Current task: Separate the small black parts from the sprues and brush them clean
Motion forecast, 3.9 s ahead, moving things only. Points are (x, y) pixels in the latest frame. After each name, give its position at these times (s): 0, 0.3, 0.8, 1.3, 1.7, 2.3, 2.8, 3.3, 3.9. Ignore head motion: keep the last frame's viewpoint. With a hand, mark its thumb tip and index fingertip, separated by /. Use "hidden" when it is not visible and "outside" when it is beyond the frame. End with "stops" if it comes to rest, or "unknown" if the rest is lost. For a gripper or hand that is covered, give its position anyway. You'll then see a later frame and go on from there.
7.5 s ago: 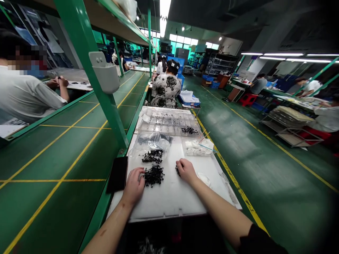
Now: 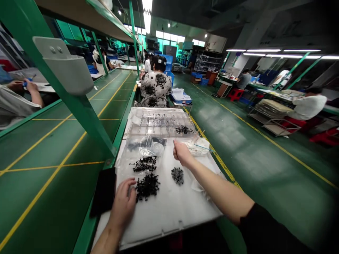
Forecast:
left hand: (134, 186)/(136, 183) (136, 186)/(136, 185) (188, 179)/(183, 165) (184, 181)/(178, 163) (181, 178)/(178, 164) (182, 184)/(178, 163) (181, 179)/(179, 166) (180, 176)/(182, 171) (178, 179)/(180, 179)
right hand: (169, 141)/(170, 141) (176, 157)/(177, 156) (181, 157)/(178, 159) (184, 157)/(183, 165) (187, 156)/(186, 167) (181, 160)/(178, 162) (189, 155)/(186, 160) (190, 156)/(188, 162) (216, 153)/(216, 153)

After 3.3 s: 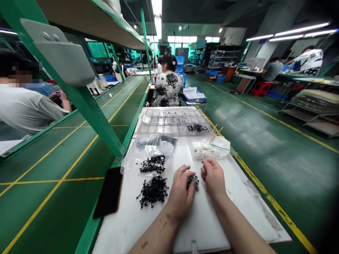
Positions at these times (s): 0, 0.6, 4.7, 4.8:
thin blue-handled brush: (222, 147) (222, 147) (241, 143) (232, 148)
left hand: (194, 182)/(196, 176) (191, 186)/(193, 186) (204, 184)/(204, 190) (215, 181)/(217, 188)
right hand: (206, 158)/(204, 165) (242, 155)/(242, 156) (271, 152)/(270, 152) (267, 164)/(267, 162)

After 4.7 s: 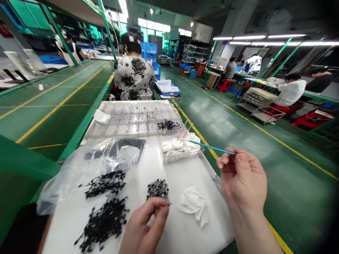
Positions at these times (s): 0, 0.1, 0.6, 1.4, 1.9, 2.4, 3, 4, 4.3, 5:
thin blue-handled brush: (208, 146) (198, 156) outside (173, 167) (189, 153) (188, 155) (185, 157) (184, 158) (187, 162) (181, 161)
small black stemmed part: hidden hidden hidden hidden hidden hidden (91, 222) (127, 195) (127, 200) (129, 197)
left hand: (168, 204)/(169, 209) (178, 206)/(181, 213) unknown
right hand: (237, 154)/(235, 153) (235, 174)/(235, 171) outside (197, 175)/(192, 169) (207, 149)/(201, 152) (203, 151)/(198, 154) (202, 152)/(197, 155) (201, 154)/(197, 156) (198, 158)/(198, 159) (194, 158)/(193, 158)

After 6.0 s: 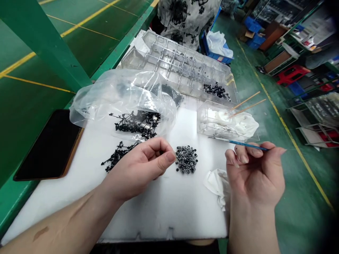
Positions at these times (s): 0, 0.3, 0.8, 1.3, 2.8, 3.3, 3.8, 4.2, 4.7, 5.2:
thin blue-handled brush: (243, 144) (240, 144) (240, 144) (226, 152) hidden hidden hidden hidden hidden hidden
small black stemmed part: (178, 155) (177, 156) (177, 153) (177, 153) (179, 153) (181, 161) (188, 169) (194, 177) hidden hidden
tiny black ring: hidden hidden hidden hidden hidden hidden (214, 175) (238, 204) hidden hidden
left hand: (177, 152)/(167, 161) (178, 154)/(181, 164) (178, 155)/(171, 165) (178, 154)/(171, 166) (181, 155)/(175, 166) (184, 161)/(178, 172) (188, 173)/(183, 183) (194, 182)/(190, 191) unknown
right hand: (284, 148)/(267, 147) (286, 150)/(269, 147) (283, 148)/(267, 147) (269, 151)/(256, 151) (216, 172)/(211, 167) (200, 163)/(197, 160) (217, 178)/(218, 181) (239, 211)/(237, 211) unknown

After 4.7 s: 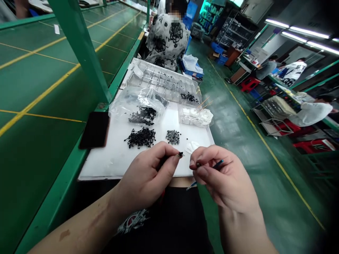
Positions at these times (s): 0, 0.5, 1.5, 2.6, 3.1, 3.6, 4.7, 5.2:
thin blue-handled brush: (212, 169) hidden hidden (226, 166) (214, 170) (226, 156) (211, 171) (208, 185)
small black stemmed part: (181, 154) (185, 168) (186, 175) (177, 171) (180, 177) (171, 173) (172, 173) (171, 178)
tiny black ring: (199, 164) (189, 176) (191, 178) (292, 168) (267, 168) hidden hidden (179, 179)
left hand: (179, 156)/(180, 163) (180, 174)/(187, 180) (182, 179)/(185, 179) (173, 175)/(174, 181) (177, 180)/(177, 188) (169, 177)/(169, 183) (168, 176)/(170, 181) (164, 183)/(169, 189)
right hand: (195, 167)/(198, 163) (186, 182)/(191, 177) (188, 179)/(190, 177) (335, 154)/(327, 181) (293, 148)/(294, 178) (267, 137)/(259, 145) (191, 169)/(182, 170) (179, 178)/(176, 179)

